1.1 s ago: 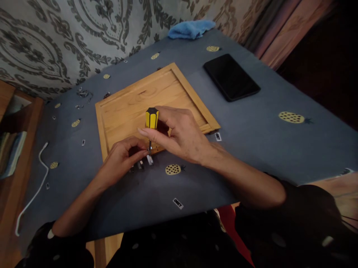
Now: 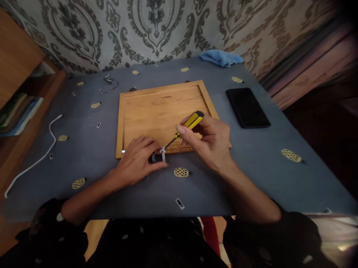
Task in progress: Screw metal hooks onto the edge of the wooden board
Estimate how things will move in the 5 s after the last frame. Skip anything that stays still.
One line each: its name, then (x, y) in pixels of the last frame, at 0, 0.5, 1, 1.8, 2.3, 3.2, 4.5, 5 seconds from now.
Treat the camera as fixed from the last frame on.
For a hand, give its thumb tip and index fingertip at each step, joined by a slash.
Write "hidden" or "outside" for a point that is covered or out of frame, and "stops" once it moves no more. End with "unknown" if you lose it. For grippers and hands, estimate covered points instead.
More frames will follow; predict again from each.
yellow and black screwdriver: (184, 130) (186, 131) (182, 133) (174, 134) (176, 135) (174, 133) (173, 135) (176, 131)
right hand: (172, 127)/(182, 134) (173, 128)/(180, 133) (169, 132)/(178, 138) (170, 135)/(168, 131) (166, 135)/(176, 138) (171, 132)/(168, 127) (166, 138)/(168, 136) (170, 131)/(172, 128)

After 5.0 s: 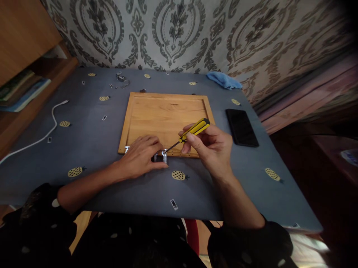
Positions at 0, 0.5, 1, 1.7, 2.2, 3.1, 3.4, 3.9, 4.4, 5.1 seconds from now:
right hand: (184, 133)/(183, 131) (179, 137)/(181, 136) (178, 140)/(175, 136) (175, 143)/(177, 139) (176, 141)/(177, 139) (175, 139)/(179, 139) (178, 137)/(173, 133) (178, 139)/(175, 129) (180, 138)/(176, 132) (184, 131)/(189, 136)

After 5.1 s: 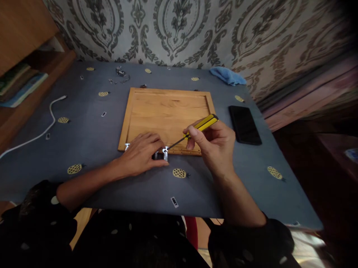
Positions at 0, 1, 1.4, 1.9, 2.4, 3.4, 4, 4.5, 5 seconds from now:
yellow and black screwdriver: (194, 131) (189, 133) (189, 134) (189, 130) (188, 133) (186, 130) (187, 131) (192, 130) (189, 133)
right hand: (187, 128)/(192, 133) (185, 131)/(184, 127) (180, 135)/(185, 136) (184, 123)/(187, 128) (183, 131)/(184, 133) (186, 127)/(181, 122) (182, 130)/(181, 130) (186, 126)/(189, 129) (179, 131)/(183, 135)

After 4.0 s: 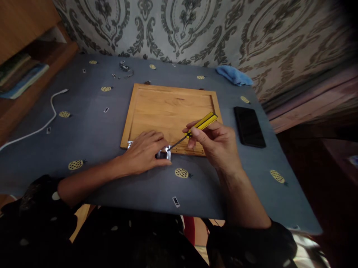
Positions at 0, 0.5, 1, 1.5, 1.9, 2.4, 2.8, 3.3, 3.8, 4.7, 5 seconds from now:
right hand: (189, 130)/(186, 129) (194, 125)/(195, 128) (185, 131)/(189, 134) (185, 140)/(184, 138) (187, 139)/(184, 132) (182, 133)/(190, 136) (187, 138)/(186, 132) (187, 138)/(185, 134) (185, 138)/(185, 133) (177, 138)/(189, 136) (180, 139)/(184, 137)

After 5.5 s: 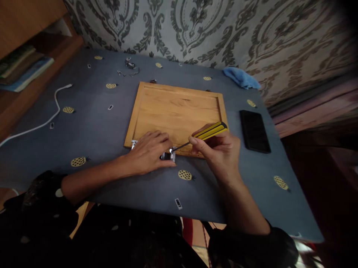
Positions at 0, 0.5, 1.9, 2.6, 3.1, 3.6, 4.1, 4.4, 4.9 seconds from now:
yellow and black screwdriver: (201, 136) (203, 141) (200, 138) (201, 139) (199, 139) (210, 137) (201, 139) (200, 137) (212, 137)
left hand: (176, 165)/(171, 149) (177, 165)/(172, 149) (175, 166)/(170, 149) (175, 165)/(172, 149) (179, 158)/(174, 143) (222, 138)/(223, 137) (205, 137)/(208, 127) (196, 132)/(208, 123) (218, 130)/(220, 131)
right hand: (183, 139)/(193, 141) (192, 140)/(189, 130) (185, 141)/(189, 140) (181, 140)/(192, 146) (182, 139)/(192, 144) (188, 140)/(195, 147) (178, 164)/(172, 153) (183, 161)/(174, 155) (183, 162)/(174, 161)

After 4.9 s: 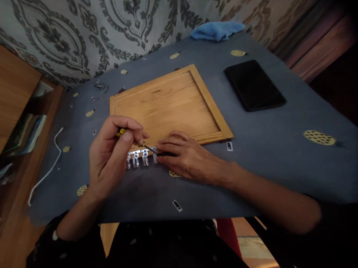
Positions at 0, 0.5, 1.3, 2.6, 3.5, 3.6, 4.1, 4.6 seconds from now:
yellow and black screwdriver: (134, 140) (145, 141) (115, 132) (148, 147) (140, 141) (137, 142) (135, 148) (114, 147)
left hand: (137, 130)/(143, 129) (154, 105)/(153, 123) (94, 85)/(110, 103) (133, 115)/(146, 131) (163, 111)/(157, 143) (147, 106)/(149, 140) (129, 108)/(146, 141) (86, 95)/(115, 136)

